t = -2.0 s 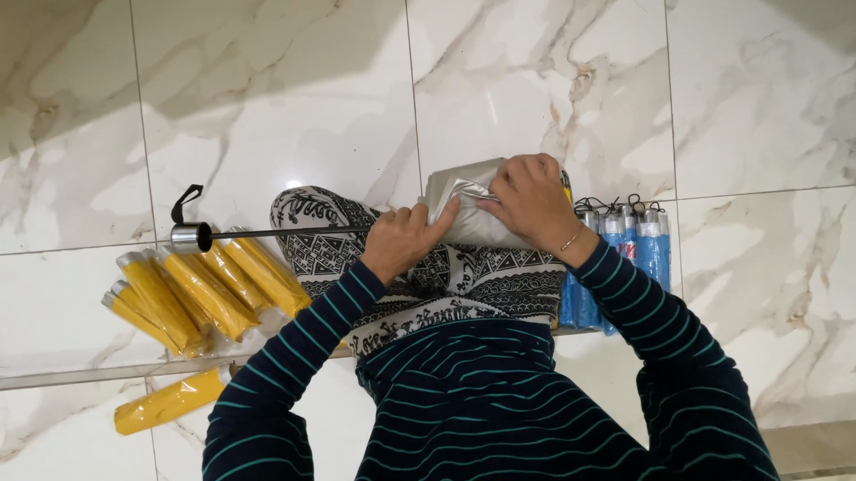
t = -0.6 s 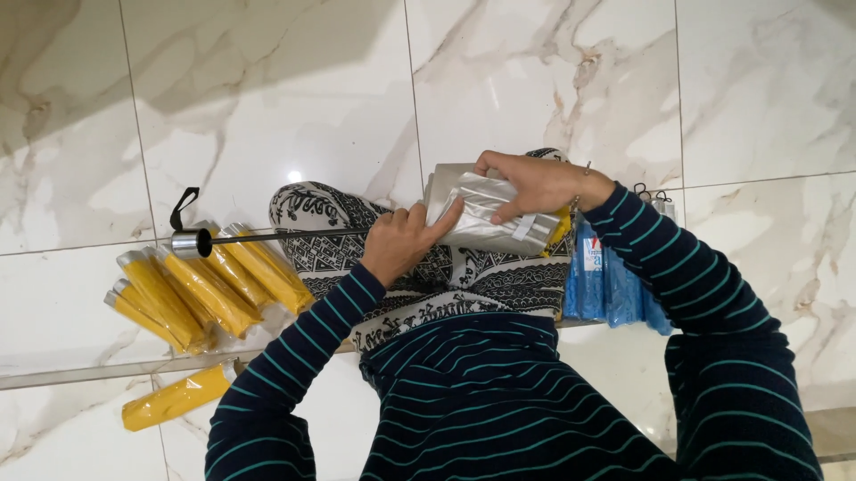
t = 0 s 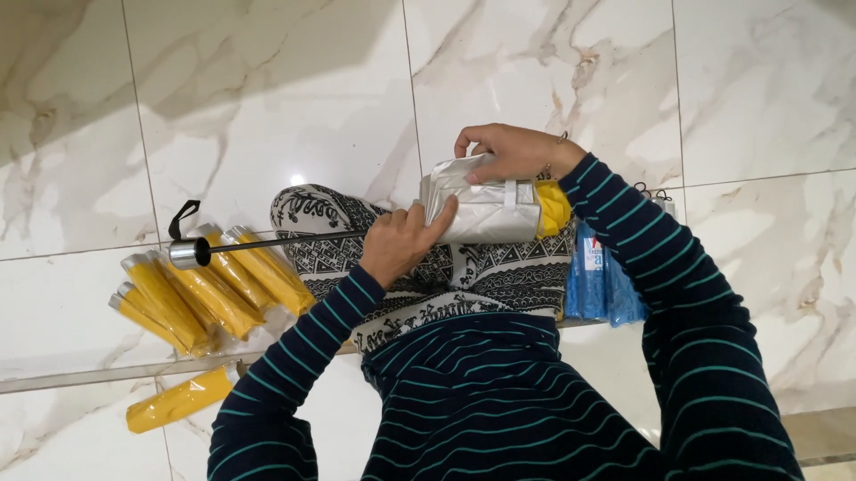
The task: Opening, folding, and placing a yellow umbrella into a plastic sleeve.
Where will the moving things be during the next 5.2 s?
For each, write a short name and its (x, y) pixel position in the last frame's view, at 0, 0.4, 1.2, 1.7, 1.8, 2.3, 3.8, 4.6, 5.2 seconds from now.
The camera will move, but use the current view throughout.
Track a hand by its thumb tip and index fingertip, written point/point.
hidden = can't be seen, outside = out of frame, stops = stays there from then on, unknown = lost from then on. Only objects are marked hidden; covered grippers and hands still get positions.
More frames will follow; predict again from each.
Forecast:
yellow and silver folding umbrella: (479, 208) (470, 200) (471, 193) (470, 206) (467, 210) (472, 216) (468, 208) (466, 212) (471, 245)
left hand: (420, 217)/(454, 198) (416, 214)/(450, 193) (420, 215)/(449, 194) (423, 214)/(448, 198) (432, 231)/(444, 187) (467, 245)/(458, 199) (414, 242)/(421, 193) (423, 253)/(421, 202) (428, 275)/(431, 223)
right hand: (469, 178)/(462, 157) (474, 207)/(488, 191) (487, 188)/(498, 173) (478, 214)/(463, 193) (476, 208)/(465, 194) (478, 219)/(464, 199) (493, 212)/(472, 195) (478, 239)/(469, 198) (454, 220)/(455, 220)

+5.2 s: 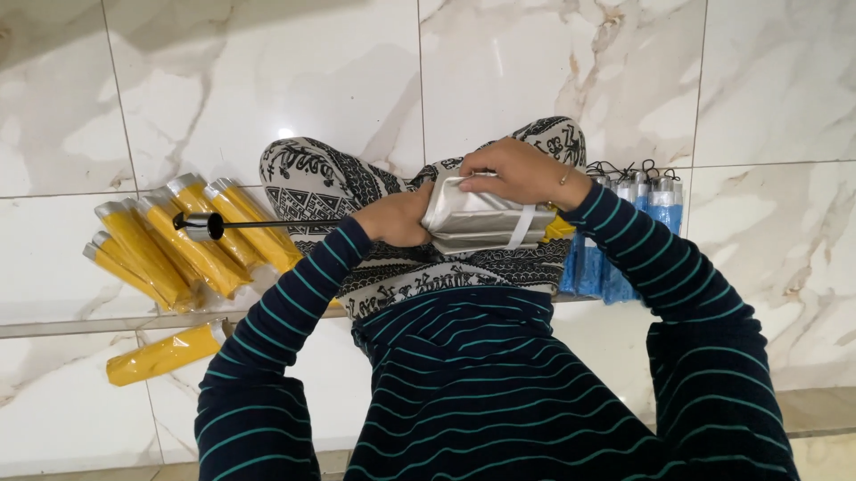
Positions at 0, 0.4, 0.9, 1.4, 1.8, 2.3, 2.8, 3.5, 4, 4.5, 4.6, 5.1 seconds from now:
yellow and silver folding umbrella: (476, 214) (474, 213) (472, 146) (443, 102) (462, 138) (476, 198) (477, 195) (481, 194) (479, 192) (482, 192) (480, 189) (479, 183)
left hand: (429, 242)/(434, 188) (432, 249)/(446, 209) (432, 211)/(447, 167) (405, 167)/(398, 112) (407, 192)/(400, 113) (454, 234)/(443, 146) (452, 226)/(448, 165) (438, 217)/(451, 171) (439, 212)/(448, 165) (450, 216)/(449, 164) (450, 215)/(448, 161) (454, 220)/(463, 169)
right hand: (461, 186)/(462, 186) (492, 163)/(492, 152) (511, 194)/(533, 176) (510, 177)/(512, 159) (517, 164)/(503, 153) (509, 138)/(489, 134) (551, 112)/(531, 92) (521, 180)/(514, 179) (535, 171)/(534, 180) (544, 165)/(538, 152) (530, 196)/(529, 177) (514, 167)/(516, 170)

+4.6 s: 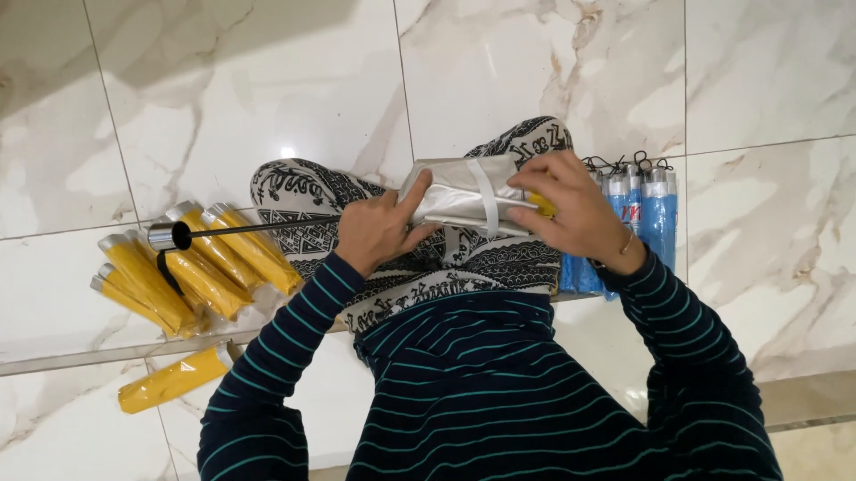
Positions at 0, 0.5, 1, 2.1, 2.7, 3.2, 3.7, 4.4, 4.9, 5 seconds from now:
yellow and silver folding umbrella: (464, 196) (463, 191) (468, 197) (458, 187) (459, 191) (467, 216) (466, 233) (426, 176) (455, 187) (457, 185)
left hand: (437, 225)/(430, 172) (442, 228)/(445, 178) (437, 224)/(443, 179) (434, 221)/(413, 169) (439, 217)/(417, 176) (443, 237)/(428, 189) (435, 250)/(426, 199) (394, 166)/(376, 161) (435, 198)/(409, 174) (437, 201)/(410, 173)
right hand: (513, 200)/(512, 181) (496, 172)/(499, 175) (508, 161)/(511, 128) (502, 221)/(502, 207) (499, 193)/(511, 187) (501, 196)/(477, 195) (494, 204)/(478, 205) (450, 212)/(445, 239) (490, 203)/(482, 189) (493, 204)/(486, 188)

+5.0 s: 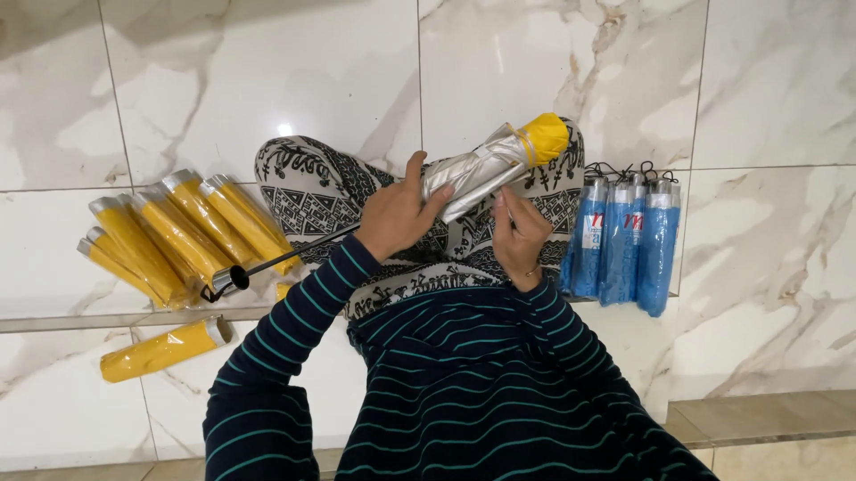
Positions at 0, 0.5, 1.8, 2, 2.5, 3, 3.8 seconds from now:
yellow and silver folding umbrella: (471, 175) (472, 170) (465, 205) (466, 207) (463, 209) (468, 190) (522, 12)
left hand: (451, 189)/(424, 158) (451, 190)/(427, 149) (432, 203)/(447, 172) (424, 200)/(447, 174) (428, 201)/(440, 181) (433, 174)/(443, 156) (550, 48)/(525, 0)
right hand: (504, 198)/(500, 181) (492, 207)/(484, 192) (499, 198)/(492, 196) (493, 196)/(487, 194) (490, 205)/(484, 201) (502, 203)/(498, 174) (515, 9)/outside

